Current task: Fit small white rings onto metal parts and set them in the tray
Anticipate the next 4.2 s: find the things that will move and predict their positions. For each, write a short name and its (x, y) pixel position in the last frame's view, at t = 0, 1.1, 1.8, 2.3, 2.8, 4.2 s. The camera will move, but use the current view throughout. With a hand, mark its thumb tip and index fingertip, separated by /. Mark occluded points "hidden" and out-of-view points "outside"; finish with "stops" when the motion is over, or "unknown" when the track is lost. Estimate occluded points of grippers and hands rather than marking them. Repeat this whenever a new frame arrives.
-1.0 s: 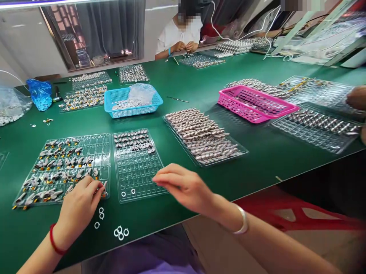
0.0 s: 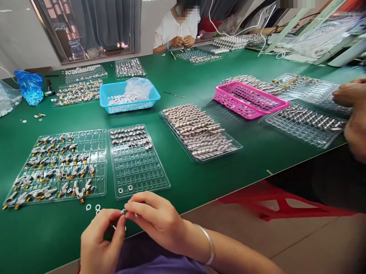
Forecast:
left hand: (124, 218)/(125, 217) (120, 214)/(123, 215) (121, 213)/(124, 214) (120, 212)/(122, 215) (120, 214)/(125, 220) (115, 209)/(118, 215)
right hand: (132, 216)/(124, 212) (122, 207)/(128, 213) (124, 206)/(129, 213) (124, 204)/(129, 212) (123, 210)/(129, 215) (125, 206)/(131, 213)

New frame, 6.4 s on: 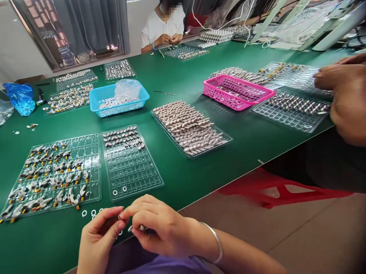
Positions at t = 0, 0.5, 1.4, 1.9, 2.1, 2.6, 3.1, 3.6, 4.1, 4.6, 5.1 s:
earbud-shaped part with yellow tab: (130, 225) (136, 208) (132, 217) (131, 216) (133, 216) (131, 221) (126, 228) stops
round metal cap: (121, 217) (123, 223) (124, 224) (124, 229) (124, 229) (120, 225) (118, 221) (126, 213) (126, 218) (125, 213) (123, 212)
small white ring: (134, 201) (128, 216) hidden hidden hidden hidden hidden hidden hidden hidden hidden
left hand: (125, 223)/(122, 211) (126, 230)/(123, 219) (125, 228)/(127, 217) (120, 235)/(127, 225) (120, 232)/(126, 221) (118, 229)/(123, 219) (114, 224)/(118, 213) (117, 223)/(117, 223) (125, 222)/(120, 230) stops
right hand: (137, 230)/(137, 239) (131, 218)/(136, 219) (128, 225)/(133, 226) (127, 230)/(128, 225) (128, 231)/(127, 227) (123, 224)/(123, 227) (127, 225)/(120, 226) (129, 234)/(124, 219) (128, 233)/(127, 220) (131, 233)/(129, 224) (127, 232)/(121, 222)

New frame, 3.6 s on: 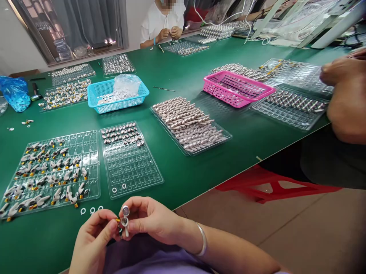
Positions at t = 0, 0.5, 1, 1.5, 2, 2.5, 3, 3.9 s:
earbud-shaped part with yellow tab: (125, 227) (125, 228) (126, 229) (126, 226) (125, 225) (127, 224) (129, 221) (129, 219)
left hand: (117, 221)/(116, 221) (124, 221)/(119, 228) (123, 220)/(119, 227) (125, 220)/(121, 227) (126, 220)/(122, 224) (126, 231)/(130, 222) (122, 229)/(127, 220) (122, 230)/(129, 214)
right hand: (129, 232)/(123, 217) (128, 231)/(127, 218) (131, 231)/(129, 222) (127, 230)/(120, 220) (126, 228)/(125, 220) (130, 225)/(122, 210) (131, 225)/(127, 222) (134, 222)/(128, 222)

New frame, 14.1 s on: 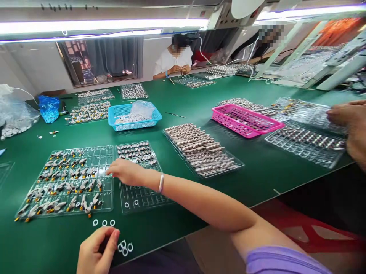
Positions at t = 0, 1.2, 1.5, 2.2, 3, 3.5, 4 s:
earbud-shaped part with yellow tab: (106, 173) (133, 239) (133, 237) (137, 233) (138, 249) (142, 260) (145, 268)
left hand: (122, 233)/(121, 238) (130, 232)/(126, 228) (130, 240)/(128, 230) (128, 243)/(132, 238) (135, 249)/(131, 250) (142, 257)/(138, 264) (140, 255)/(142, 273)
right hand: (114, 176)/(109, 177) (135, 243)/(130, 235) (136, 243)/(134, 235) (132, 249)/(136, 233) (143, 246)/(140, 250) (146, 257)/(145, 262) (146, 261)/(145, 269)

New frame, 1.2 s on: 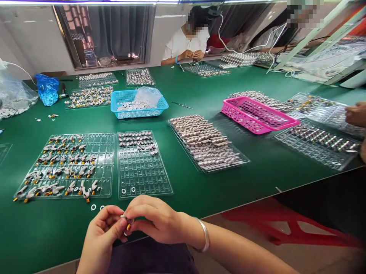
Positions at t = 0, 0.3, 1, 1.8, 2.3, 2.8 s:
earbud-shaped part with yellow tab: (129, 225) (129, 223) (133, 220) (133, 234) (138, 245) (139, 252)
left hand: (126, 218)/(123, 214) (126, 225)/(125, 216) (124, 228)/(128, 224) (131, 234)/(126, 235) (137, 242)/(133, 248) (135, 240)/(136, 257)
right hand: (131, 229)/(126, 221) (132, 229)/(131, 222) (127, 234)/(133, 219) (138, 232)/(136, 236) (142, 242)/(140, 247) (142, 247)/(140, 253)

